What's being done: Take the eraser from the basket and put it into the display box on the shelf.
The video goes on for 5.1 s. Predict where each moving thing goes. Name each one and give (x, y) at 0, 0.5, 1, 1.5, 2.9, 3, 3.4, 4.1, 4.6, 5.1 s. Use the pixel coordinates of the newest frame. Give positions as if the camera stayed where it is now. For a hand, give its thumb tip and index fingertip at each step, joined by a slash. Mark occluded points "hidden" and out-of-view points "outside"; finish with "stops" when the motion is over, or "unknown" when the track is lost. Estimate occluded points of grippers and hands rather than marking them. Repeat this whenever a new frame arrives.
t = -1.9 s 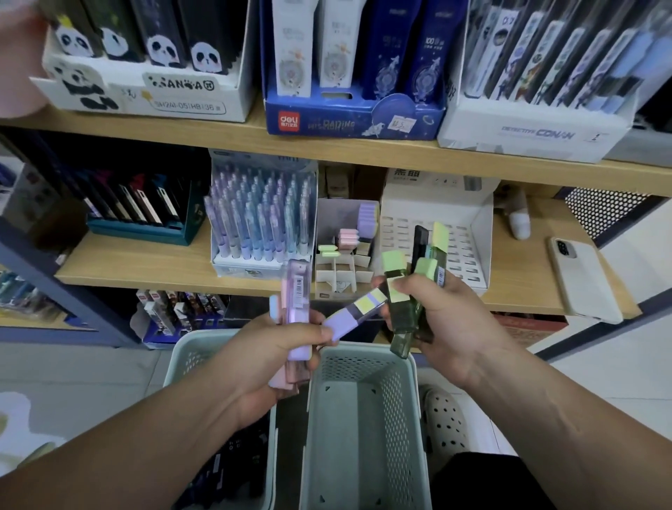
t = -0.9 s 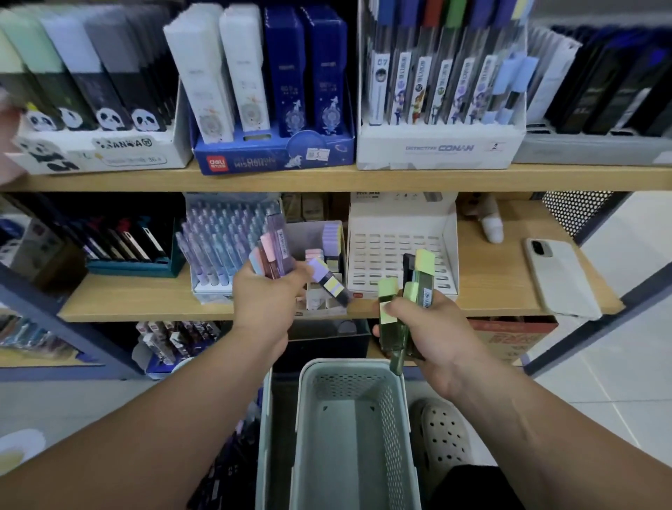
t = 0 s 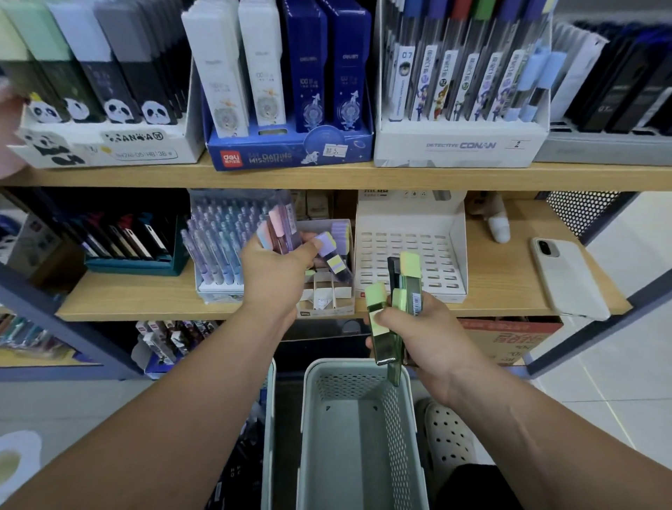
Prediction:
bunch of pink and purple lead cases: (280, 231) (319, 232) (325, 229) (294, 265) (258, 311) (256, 309) (260, 302) (253, 325) (255, 325) (264, 322)
bunch of green and black lead cases: (400, 303) (410, 303) (409, 299) (387, 293) (381, 246) (385, 240) (378, 236) (338, 224) (318, 228) (316, 219)
green-capped lead case: (379, 321) (390, 320) (388, 314) (364, 310) (329, 296) (329, 283) (321, 279) (301, 269) stops
small divided display box: (326, 271) (326, 271) (326, 271) (326, 271) (326, 271) (326, 271) (326, 271) (321, 294) (322, 297) (327, 293)
left hand: (316, 244)/(306, 235) (333, 246)/(328, 241) (325, 244)/(319, 235) (328, 275)/(312, 273) (289, 312)/(280, 313) (291, 302)/(280, 310) (300, 298)/(286, 306) (295, 324)/(277, 331) (294, 325)/(279, 328) (305, 322)/(288, 326)
right hand: (376, 317)/(374, 303) (385, 314)/(383, 300) (383, 310)/(384, 294) (358, 307)/(362, 287) (347, 270)/(360, 255) (350, 263)/(363, 248) (343, 261)/(356, 246) (318, 247)/(331, 231) (308, 250)/(317, 228) (309, 252)/(319, 225)

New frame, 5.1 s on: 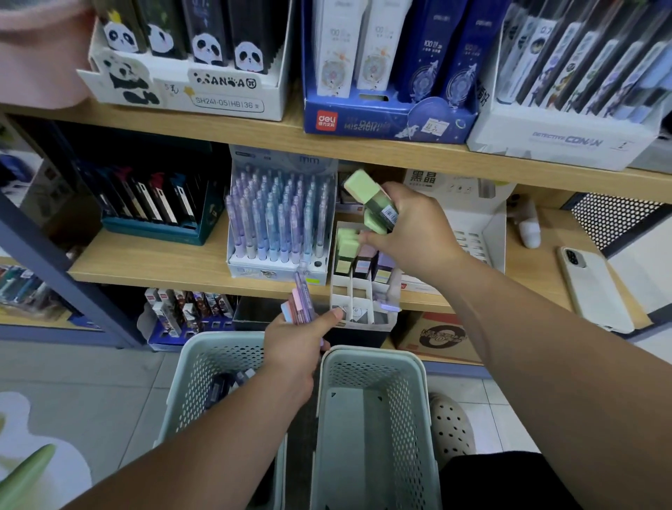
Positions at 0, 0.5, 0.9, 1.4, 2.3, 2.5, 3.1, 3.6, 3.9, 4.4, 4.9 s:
bunch of pink and purple lead cases: (299, 303) (312, 292) (315, 256) (328, 256) (388, 267) (364, 264) (331, 297) (330, 286) (319, 287) (312, 283) (312, 282)
bunch of green and black lead cases: (371, 202) (424, 245) (427, 254) (415, 283) (452, 276) (489, 261) (470, 288) (479, 213) (451, 204) (431, 199) (437, 198)
black HB lead case: hidden (409, 231) (403, 229) (370, 260) (401, 328) (442, 297) (446, 334) (441, 242) (427, 229) (417, 230) (412, 230)
small divided display box: (365, 280) (370, 266) stops
white slotted display box: (455, 233) (455, 233) (455, 233) (455, 233) (455, 233) (455, 233) (455, 233) (460, 258) stops
left hand: (343, 306)/(323, 310) (350, 289)/(330, 294) (351, 253)/(339, 264) (362, 246)/(362, 245) (432, 295)/(416, 274) (400, 275)/(387, 271) (359, 305)/(350, 300) (362, 297)/(351, 296) (353, 295)/(340, 294) (344, 292)/(335, 291) (344, 290)/(335, 290)
right hand: (358, 235)/(372, 208) (399, 272)/(410, 261) (398, 273)/(401, 264) (386, 298)/(377, 286) (414, 283)/(418, 271) (457, 269)/(459, 257) (452, 305)/(448, 297) (455, 235)/(465, 230) (439, 223)/(451, 221) (425, 220)/(435, 222) (417, 215)/(423, 215)

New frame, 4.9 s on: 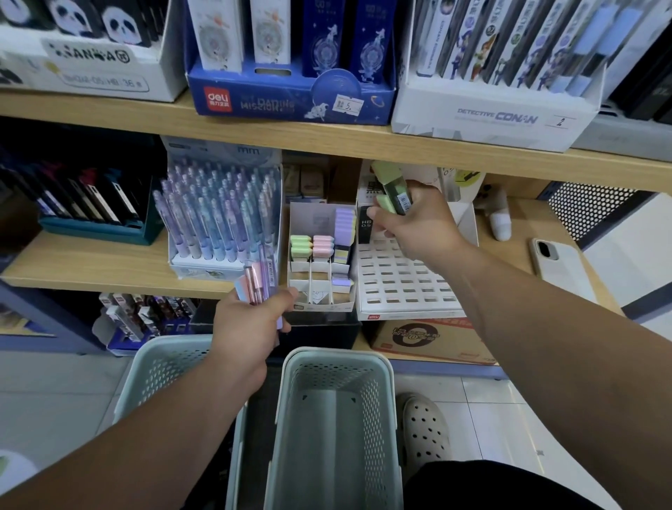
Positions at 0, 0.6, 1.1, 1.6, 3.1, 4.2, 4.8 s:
bunch of pink and purple lead cases: (258, 282) (258, 272) (297, 256) (289, 326) (254, 280) (250, 256) (237, 243)
bunch of green and black lead cases: (391, 189) (411, 218) (377, 241) (349, 250) (314, 196) (320, 252) (311, 267)
green-capped lead case: hidden (403, 243) (337, 289) (267, 311) (249, 226) (235, 233) (235, 233)
green-capped lead case: hidden hidden (391, 212) (368, 211) (315, 196) (320, 252) (309, 265)
left hand: (292, 290)/(285, 290) (293, 278)/(284, 280) (339, 263)/(330, 257) (323, 298)/(318, 319) (288, 277)/(275, 288) (290, 254)/(281, 261) (284, 238)/(276, 241)
right hand: (371, 208)/(377, 208) (387, 228)/(393, 221) (343, 230)/(343, 228) (306, 238)/(309, 236) (304, 220)/(311, 208) (300, 293)/(309, 280) (295, 344)/(301, 299)

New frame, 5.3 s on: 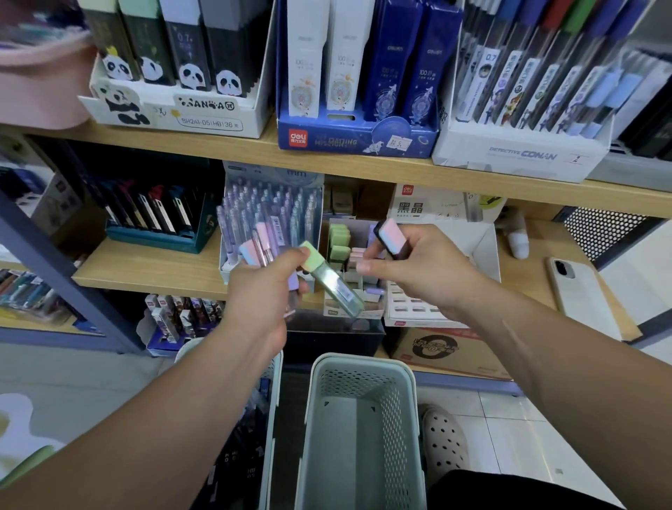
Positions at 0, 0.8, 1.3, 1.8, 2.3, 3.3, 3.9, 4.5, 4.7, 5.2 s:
bunch of pink and purple lead cases: (268, 250) (292, 290) (298, 289) (298, 289) (296, 287) (346, 299) (304, 284) (295, 286) stops
green-capped lead case: (331, 280) (355, 255) (340, 240) (335, 248) (333, 250) (339, 243) stops
pink-capped lead case: (392, 238) (379, 220) (366, 213) (349, 226) (350, 226) (377, 256) (400, 262) (372, 243) (362, 243) (357, 248)
black HB lead case: hidden hidden hidden hidden hidden (380, 278) (330, 268) (316, 272) stops
left hand: (305, 250)/(296, 255) (324, 292)/(315, 297) (323, 292)/(317, 287) (323, 290)/(313, 285) (323, 288)/(313, 286) (384, 299)/(373, 299) (335, 294)/(326, 286) (320, 297)/(314, 288) stops
right hand: (358, 269)/(368, 261) (356, 238)/(356, 221) (344, 226)/(357, 222) (335, 240)/(343, 226) (340, 242)/(347, 236) (367, 247)/(367, 266) (389, 252)/(382, 242) (371, 238)/(369, 222) (359, 239)/(367, 225) (359, 251)/(368, 244)

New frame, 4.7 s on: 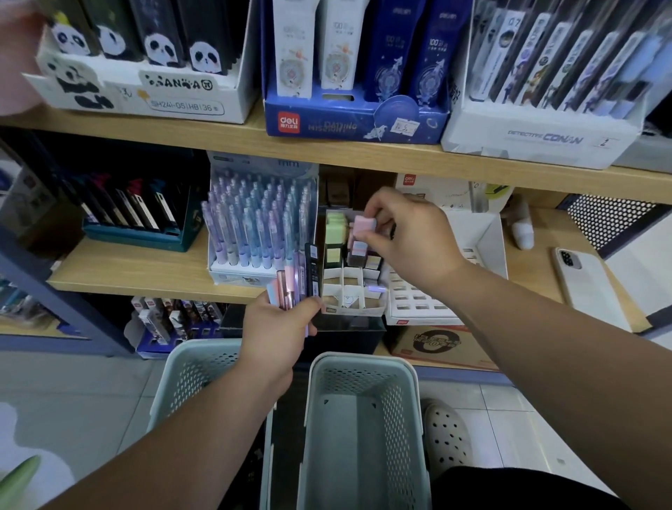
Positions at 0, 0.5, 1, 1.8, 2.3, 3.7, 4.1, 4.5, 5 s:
bunch of pink and purple lead cases: (289, 285) (290, 285) (301, 285) (318, 294) (346, 285) (328, 279) (328, 281) (335, 286) (344, 275)
black HB lead case: (312, 270) (314, 270) (331, 267) (412, 242) (429, 252) (405, 237) stops
purple-capped lead case: hidden hidden (314, 292) (331, 288) (357, 285) (341, 279) (338, 280) (347, 276) (389, 279)
left hand: (318, 299)/(312, 291) (319, 297)/(312, 292) (331, 299)/(326, 293) (349, 281)/(354, 282) (368, 279)/(366, 280) (353, 273)/(349, 277) (346, 272)/(350, 276) (353, 268)/(364, 272) (382, 291)/(377, 281)
right hand: (358, 234)/(366, 219) (359, 247)/(368, 239) (366, 238)/(366, 230) (426, 213)/(411, 209) (445, 233)/(454, 226) (422, 227)/(413, 217) (415, 227)/(400, 219) (413, 227)/(400, 221) (400, 244)/(398, 239)

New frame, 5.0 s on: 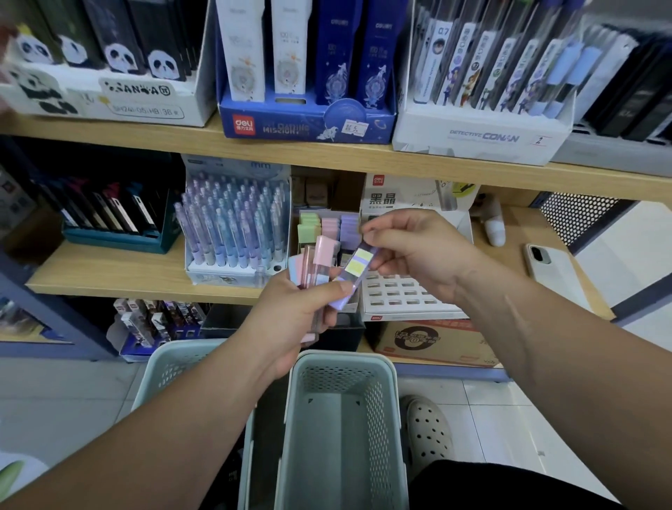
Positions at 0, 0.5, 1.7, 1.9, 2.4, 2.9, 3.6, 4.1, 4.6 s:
bunch of pink and purple lead cases: (312, 271) (296, 273) (289, 293) (300, 294) (301, 303) (264, 289) (278, 288) (279, 299) (299, 301)
purple-capped lead case: (353, 273) (360, 317) (346, 259) (345, 263) (345, 263) (345, 263) (345, 263) (345, 263) hidden
pink-capped lead case: (322, 263) (304, 267) (298, 283) (312, 288) (321, 292) (331, 238) (326, 244) (327, 244) (327, 233)
left hand: (348, 286)/(344, 276) (333, 280)/(324, 281) (303, 269)/(319, 274) (321, 275)/(322, 278) (322, 271)/(332, 283) (288, 288)/(286, 285) (299, 284)/(296, 282) (287, 272)/(299, 275) (319, 284)/(323, 288)
right hand: (366, 240)/(364, 235) (349, 313)/(324, 271) (359, 247)/(354, 241) (360, 250)/(364, 248) (338, 262)/(336, 253) (334, 224)/(334, 222) (327, 239)/(327, 235) (333, 230)/(331, 233) (322, 263)/(321, 259)

